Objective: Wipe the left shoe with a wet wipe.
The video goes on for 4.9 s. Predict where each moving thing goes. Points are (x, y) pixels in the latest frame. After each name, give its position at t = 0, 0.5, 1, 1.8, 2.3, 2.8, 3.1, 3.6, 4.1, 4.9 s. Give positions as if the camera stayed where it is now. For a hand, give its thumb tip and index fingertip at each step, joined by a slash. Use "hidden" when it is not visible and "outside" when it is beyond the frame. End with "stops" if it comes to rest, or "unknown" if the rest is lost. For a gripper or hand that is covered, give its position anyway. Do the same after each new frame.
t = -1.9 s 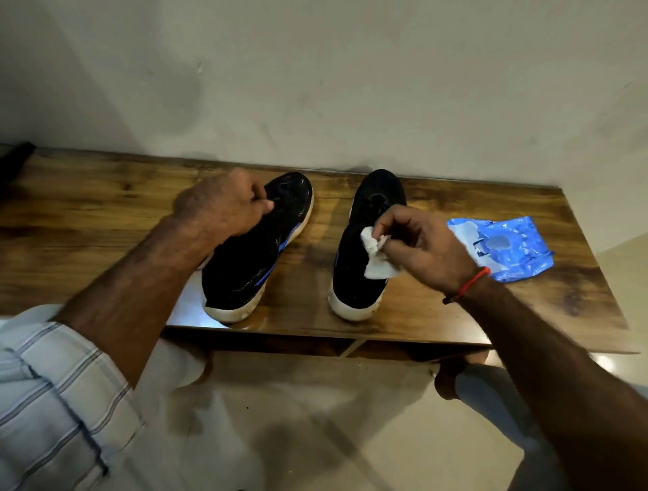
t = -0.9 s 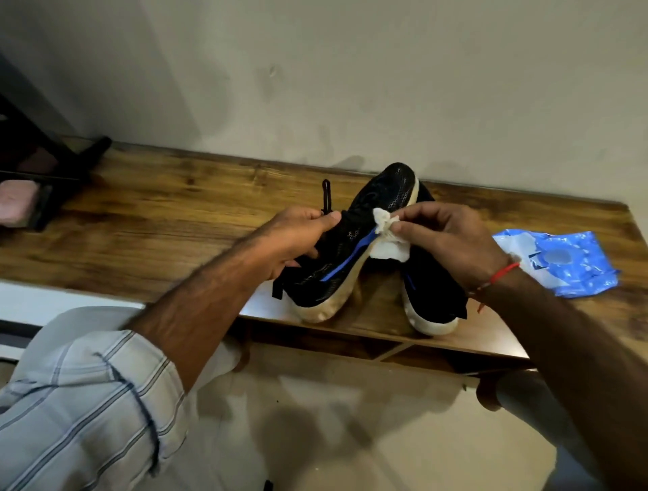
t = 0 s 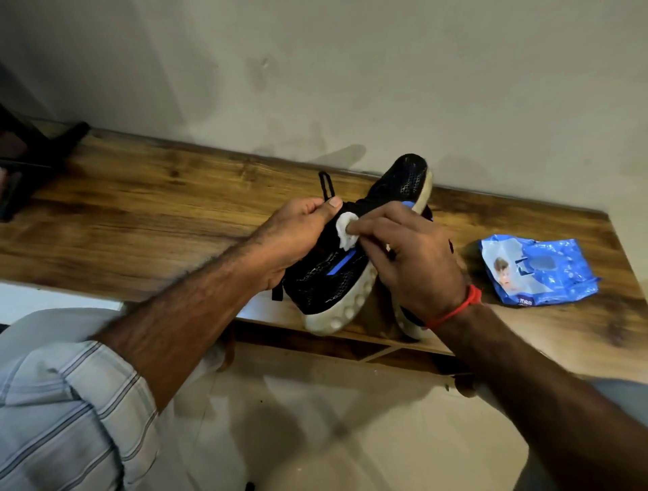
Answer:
black sneaker with blue stripe: (356, 245) (356, 241) (352, 227) (350, 227) (340, 224) (350, 230) (347, 230) (350, 242) (347, 231) (338, 230)
white wet wipe: (347, 230) (381, 212) (338, 237) (344, 234) (306, 270) (326, 248) (323, 249) (359, 225) (303, 291) (336, 249)
left hand: (340, 196)/(342, 228) (337, 195)/(348, 222) (333, 191)/(342, 211) (330, 190)/(340, 208) (318, 192)/(331, 204) (329, 194)/(342, 211) (331, 194)/(339, 214) (330, 193)/(342, 212) (316, 193)/(325, 209) (308, 195)/(322, 209)
right hand: (369, 234)/(359, 224) (398, 215)/(387, 207) (353, 241)/(348, 233) (356, 234)/(349, 229) (325, 272)/(314, 266) (345, 252)/(333, 244) (341, 254)/(329, 246) (369, 223)/(362, 220) (321, 293)/(307, 287) (346, 256)/(340, 251)

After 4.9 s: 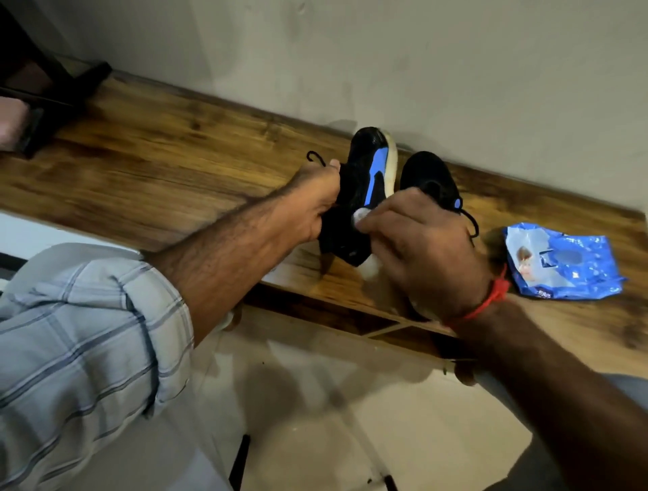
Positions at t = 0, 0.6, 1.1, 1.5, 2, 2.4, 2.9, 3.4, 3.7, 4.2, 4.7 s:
black sneaker with blue stripe: (361, 200) (374, 208) (377, 203) (371, 206) (367, 200) (369, 207) (376, 209) (376, 215) (374, 215) (384, 205) (392, 213)
white wet wipe: (360, 217) (390, 204) (393, 225) (374, 220) (356, 245) (360, 242) (395, 191) (371, 205) (379, 206) (335, 234) (394, 191)
left hand: (335, 160)/(347, 177) (352, 156)/(367, 176) (358, 153)/(371, 174) (353, 156)/(360, 177) (347, 151)/(358, 174) (352, 160)/(363, 181) (364, 154)/(375, 176) (368, 159)/(377, 185) (363, 160)/(375, 184) (371, 169)/(375, 196) (389, 163)/(389, 195)
right hand: (371, 224)/(365, 219) (397, 208)/(392, 206) (394, 210)/(384, 199) (384, 225)/(375, 211) (367, 248)/(364, 242) (370, 245)/(366, 239) (397, 202)/(400, 192) (390, 210)/(383, 200) (394, 209)/(385, 203) (356, 241)/(343, 231) (411, 199)/(405, 191)

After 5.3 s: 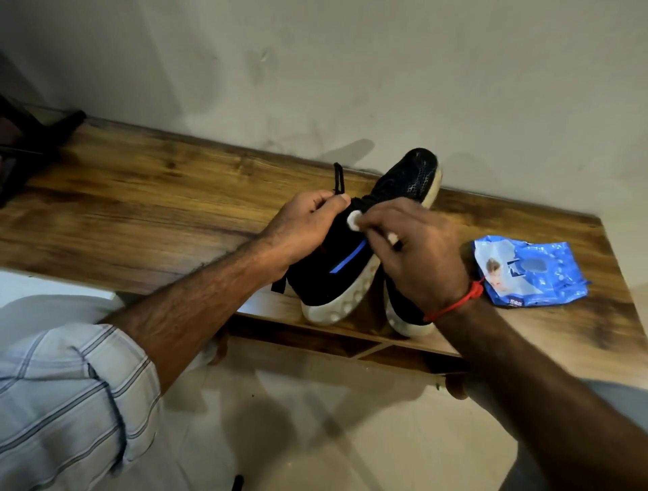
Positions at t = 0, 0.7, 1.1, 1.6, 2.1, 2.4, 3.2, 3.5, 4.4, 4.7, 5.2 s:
black sneaker with blue stripe: (354, 239) (357, 244) (357, 245) (356, 249) (357, 236) (357, 237) (350, 240) (349, 243) (351, 241) (356, 224) (354, 232)
white wet wipe: (355, 220) (385, 209) (385, 207) (350, 228) (429, 190) (383, 206) (417, 195) (377, 213) (376, 214) (332, 242) (300, 287)
left hand: (348, 192)/(349, 221) (350, 197)/(354, 227) (350, 199)/(352, 229) (348, 198)/(347, 229) (355, 201)/(347, 230) (358, 204)/(356, 220) (348, 206)/(346, 219) (346, 205)/(344, 219) (345, 195)/(344, 222) (342, 183)/(345, 214) (341, 187)/(337, 219)
right hand: (371, 221)/(367, 215) (387, 208)/(389, 205) (394, 211)/(390, 206) (360, 238)/(355, 232) (439, 187)/(438, 179) (395, 213)/(387, 207) (428, 200)/(421, 194) (388, 231)/(376, 224) (385, 225)/(376, 219) (343, 251)/(333, 246) (313, 288)/(301, 288)

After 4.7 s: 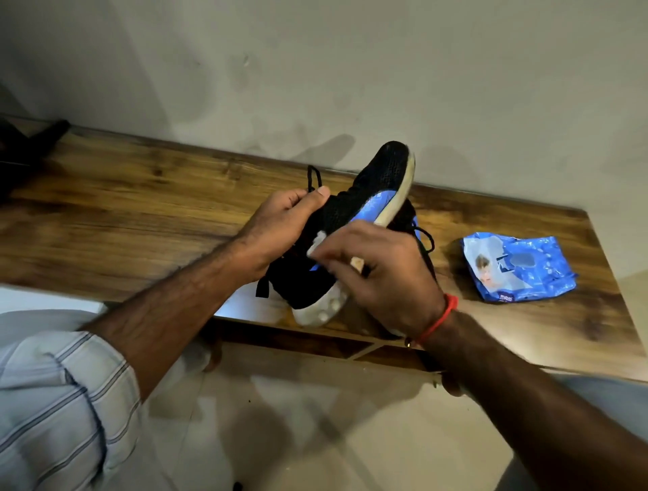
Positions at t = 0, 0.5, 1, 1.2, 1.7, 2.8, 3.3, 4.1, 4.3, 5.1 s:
black sneaker with blue stripe: (342, 225) (342, 233) (334, 230) (328, 236) (321, 237) (314, 225) (311, 228) (318, 233) (314, 232) (327, 240)
white wet wipe: (318, 244) (287, 290) (289, 285) (338, 241) (340, 239) (297, 279) (319, 241) (341, 236) (314, 263) (332, 248)
left hand: (326, 185)/(331, 215) (326, 189)/(324, 221) (320, 191)/(320, 223) (315, 188)/(317, 215) (331, 213)/(327, 212) (314, 207)/(305, 205) (311, 210)/(301, 207) (315, 213)/(307, 208) (314, 217)/(307, 212) (328, 216)/(336, 214)
right hand: (329, 252)/(319, 248) (300, 291)/(289, 291) (300, 280)/(290, 276) (346, 238)/(337, 234) (344, 234)/(338, 224) (309, 271)/(302, 266) (329, 248)/(325, 249) (344, 233)/(344, 232) (320, 261)/(317, 262) (342, 243)/(339, 241)

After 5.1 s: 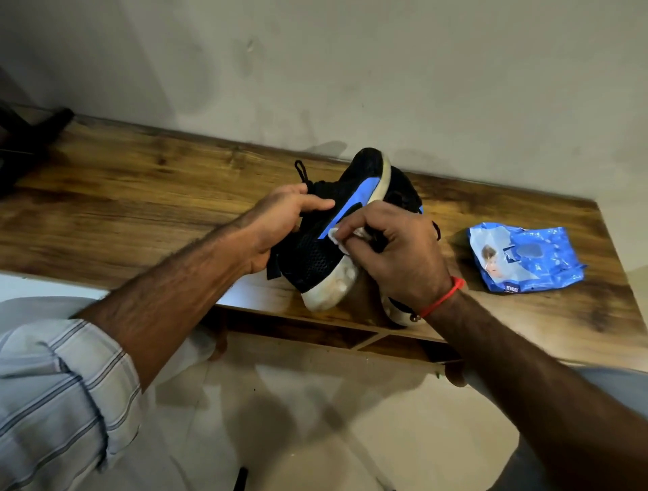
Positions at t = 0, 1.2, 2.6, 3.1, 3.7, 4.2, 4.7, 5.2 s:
black sneaker with blue stripe: (332, 229) (342, 235) (273, 225) (284, 242) (291, 245) (290, 243) (293, 244) (296, 244)
white wet wipe: (337, 237) (375, 216) (380, 214) (307, 277) (302, 308) (312, 296) (315, 303) (308, 288)
left hand: (333, 205)/(340, 203) (339, 206)/(348, 202) (279, 227)/(266, 215) (296, 242)/(274, 228) (294, 247)/(283, 226) (294, 247)/(286, 222) (296, 247)/(288, 226) (299, 250)/(293, 224)
right hand: (347, 231)/(344, 229) (380, 212)/(376, 206) (385, 200)/(380, 193) (313, 278)/(306, 274) (306, 305)/(305, 307) (313, 295)/(314, 296) (319, 299)/(321, 302) (315, 285)/(312, 285)

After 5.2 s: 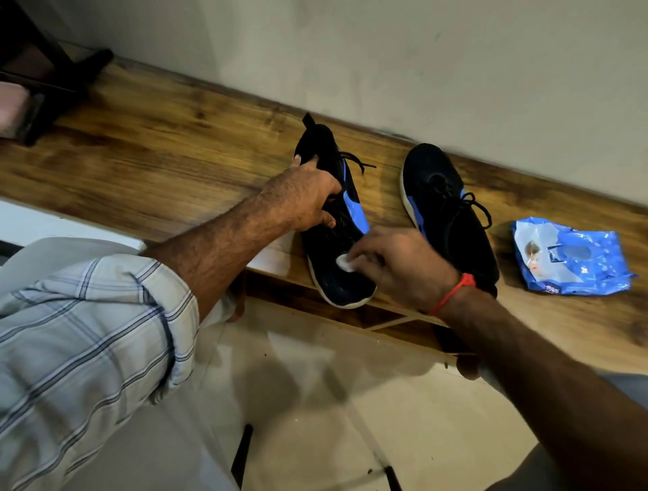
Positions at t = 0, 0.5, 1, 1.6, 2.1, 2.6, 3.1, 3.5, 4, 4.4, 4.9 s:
black sneaker with blue stripe: (334, 217) (336, 219) (335, 217) (330, 230) (330, 232) (333, 232) stops
white wet wipe: (345, 262) (330, 304) (342, 318) (331, 270) (323, 285) (334, 282) (345, 264) (362, 257) (358, 264) (329, 284) (345, 272)
left hand: (337, 223)/(332, 195) (336, 221)/(336, 194) (333, 219)/(333, 196) (325, 233)/(335, 219) (325, 233)/(335, 221) (329, 236)/(344, 226) (331, 242)/(352, 231) (331, 239)/(344, 226) (331, 239)/(342, 227) (331, 238)/(338, 224) (339, 240)/(357, 229)
right hand: (354, 260)/(350, 260) (328, 299)/(329, 300) (345, 308)/(340, 312) (337, 284)/(335, 285) (328, 287)/(334, 298) (338, 285)/(338, 291) (347, 264)/(350, 264) (363, 246)/(354, 245) (360, 257)/(355, 256) (349, 300)/(335, 301) (362, 268)/(352, 268)

